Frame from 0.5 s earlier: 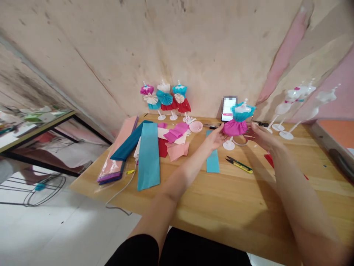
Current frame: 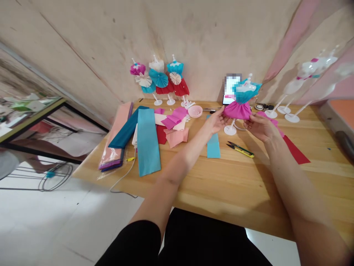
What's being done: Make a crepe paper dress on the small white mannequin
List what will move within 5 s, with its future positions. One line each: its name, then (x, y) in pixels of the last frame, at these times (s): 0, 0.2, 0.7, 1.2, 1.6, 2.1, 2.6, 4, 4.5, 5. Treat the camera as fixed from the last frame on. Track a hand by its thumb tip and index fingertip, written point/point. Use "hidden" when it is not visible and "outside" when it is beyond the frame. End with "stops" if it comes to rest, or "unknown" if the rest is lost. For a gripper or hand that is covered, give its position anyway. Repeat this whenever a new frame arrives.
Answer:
narrow light blue crepe paper strip: (213, 143) (213, 139) (217, 154) (222, 167) (219, 164) (216, 154) (216, 152) stops
yellow and black thread snips: (241, 150) (241, 150) (248, 146) (251, 147) stops
left hand: (224, 106)/(229, 111) (217, 118)/(220, 120) (220, 174)/(225, 159) (222, 151)/(227, 148) (216, 144)/(217, 144) (213, 117)/(212, 119) (210, 116)/(213, 115) unknown
right hand: (250, 116)/(247, 115) (246, 136)/(243, 131) (246, 151)/(246, 147) (228, 171)/(221, 161) (223, 174)/(214, 168) (221, 181)/(214, 171) (226, 178)/(221, 176) (222, 195)/(219, 195) (222, 196)/(219, 195) (228, 169)/(227, 171)

